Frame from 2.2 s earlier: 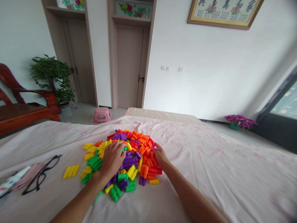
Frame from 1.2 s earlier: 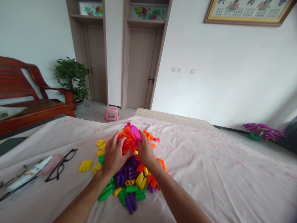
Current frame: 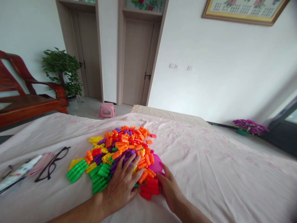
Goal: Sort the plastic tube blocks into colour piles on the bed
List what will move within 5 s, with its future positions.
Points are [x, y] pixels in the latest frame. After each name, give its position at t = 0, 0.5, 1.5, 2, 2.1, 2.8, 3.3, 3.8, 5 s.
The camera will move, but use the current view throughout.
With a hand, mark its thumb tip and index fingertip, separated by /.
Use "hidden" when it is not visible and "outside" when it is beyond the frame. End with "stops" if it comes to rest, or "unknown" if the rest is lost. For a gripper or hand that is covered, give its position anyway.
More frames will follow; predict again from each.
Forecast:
pink paw-shaped plastic dish: [156, 164] [144, 152] [162, 137] [151, 135] [150, 135] [132, 130] [113, 128] [144, 123] [150, 138]
pile of colourful tube blocks: [120, 156] [117, 154] [114, 162] [120, 159] [120, 159] [115, 160] [107, 165] [113, 161] [107, 163]
left hand: [135, 185]/[144, 170] [121, 160]/[127, 147] [127, 124]/[126, 121] [137, 128]/[137, 129] [137, 129]/[137, 130] [125, 121]/[126, 124] [105, 126]/[105, 127] [103, 153]/[109, 138] [111, 166]/[124, 158]
right hand: [155, 171]/[155, 161] [140, 154]/[146, 145] [162, 140]/[163, 135] [150, 141]/[150, 136] [148, 141]/[148, 137] [134, 143]/[136, 130] [123, 142]/[121, 126] [148, 129]/[148, 122] [152, 144]/[151, 141]

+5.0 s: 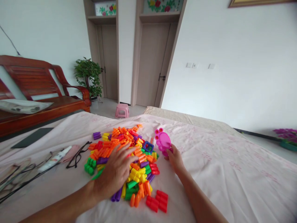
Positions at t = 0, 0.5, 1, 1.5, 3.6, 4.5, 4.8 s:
pink paw-shaped plastic dish: [163, 141] [164, 143] [163, 142] [163, 141] [166, 141] [170, 138] [167, 143]
pile of colourful tube blocks: [123, 161] [123, 157] [124, 160] [123, 159] [137, 161] [139, 161] [139, 161]
red tube block cluster: [157, 201] [160, 185] [129, 146] [119, 132] hidden hidden hidden
left hand: [126, 164]/[138, 159] [156, 192]/[158, 186] [128, 146]/[130, 144] [118, 135]/[119, 131] [137, 136]/[138, 134] unknown
right hand: [166, 148]/[165, 144] [167, 150]/[165, 148] [166, 150]/[165, 148] [166, 149]/[165, 148] [169, 149]/[169, 144] [173, 146]/[175, 139] [172, 151]/[172, 143]

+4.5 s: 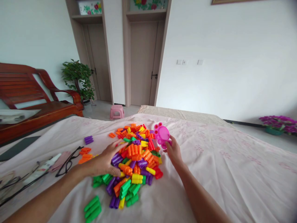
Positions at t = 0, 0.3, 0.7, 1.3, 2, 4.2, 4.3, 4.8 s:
pink paw-shaped plastic dish: [162, 134] [160, 140] [157, 141] [151, 137] [158, 141] [157, 142] [157, 142] [156, 139]
right hand: [165, 142]/[167, 135] [165, 147]/[165, 139] [160, 148]/[161, 140] [156, 147]/[156, 139] [162, 148]/[162, 140] [162, 145]/[163, 138] [160, 145]/[159, 137] [155, 145]/[153, 142]

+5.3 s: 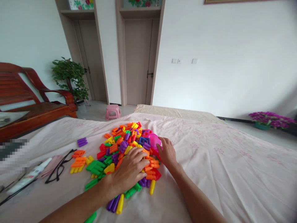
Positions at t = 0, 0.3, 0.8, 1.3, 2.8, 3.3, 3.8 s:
pink paw-shaped plastic dish: [154, 141] [154, 141] [153, 139] [150, 137] [154, 127] [147, 129] [145, 128]
pile of colourful tube blocks: [125, 161] [125, 161] [127, 162] [127, 161] [129, 158] stops
blue square frame block: [144, 144] [143, 143] [141, 142] [140, 142] [116, 143] stops
left hand: [146, 173]/[150, 166] [141, 161]/[143, 159] [121, 144]/[123, 137] [130, 143]/[132, 141] [123, 124]/[124, 123] unknown
right hand: [158, 144]/[158, 138] [158, 148]/[160, 139] [155, 146]/[155, 146] [153, 145]/[153, 142] [157, 131]/[158, 127] [149, 132]/[148, 128] [148, 134]/[148, 128]

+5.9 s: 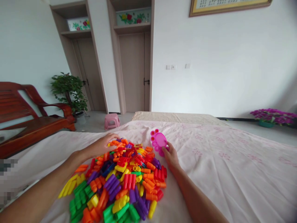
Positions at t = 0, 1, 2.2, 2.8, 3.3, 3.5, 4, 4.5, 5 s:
pink paw-shaped plastic dish: [159, 141] [149, 149] [153, 145] stops
pile of colourful tube blocks: [122, 180] [127, 181] [130, 179] [130, 177] [130, 177] [131, 176] [130, 176] [130, 177] [128, 179]
purple triple tube block: [74, 157] [74, 157] [74, 157] [80, 154] hidden hidden hidden hidden hidden
blue square frame block: [107, 168] hidden hidden hidden hidden hidden hidden [117, 153] [104, 157]
left hand: [117, 146]/[120, 139] [120, 183]/[124, 163] [93, 171]/[99, 161] [78, 157]/[84, 152] [101, 145]/[104, 139] [101, 148]/[102, 144] [112, 147]/[114, 142] [123, 157]/[123, 147] [121, 216]/[130, 182]
right hand: [163, 147]/[163, 142] [152, 156]/[150, 151] [157, 153]/[156, 147] stops

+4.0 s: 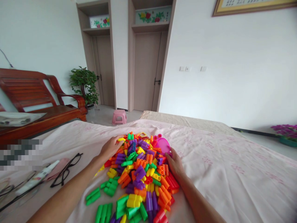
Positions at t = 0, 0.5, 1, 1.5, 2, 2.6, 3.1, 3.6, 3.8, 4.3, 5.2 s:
pile of colourful tube blocks: [138, 172] [137, 173] [136, 174] [136, 171] [139, 169] [134, 164] [137, 167] [135, 165] [135, 166] [137, 170] [139, 169]
left hand: [124, 141]/[125, 137] [133, 153]/[134, 143] [132, 207]/[142, 177] [140, 190]/[154, 184] [143, 149]/[148, 145] [168, 199]/[173, 194] [143, 155]/[147, 154] [105, 155]/[108, 150] [108, 159]/[110, 153] [135, 152]/[133, 141] [122, 136]/[123, 135]
right hand: [167, 154]/[165, 148] [167, 154]/[165, 149] [167, 154]/[165, 148] [166, 155]/[165, 150] [166, 155]/[164, 149] [167, 155]/[165, 150] [167, 155]/[166, 148] [169, 155]/[167, 150] [167, 157]/[165, 153] [160, 158]/[158, 152] [171, 149]/[171, 145]

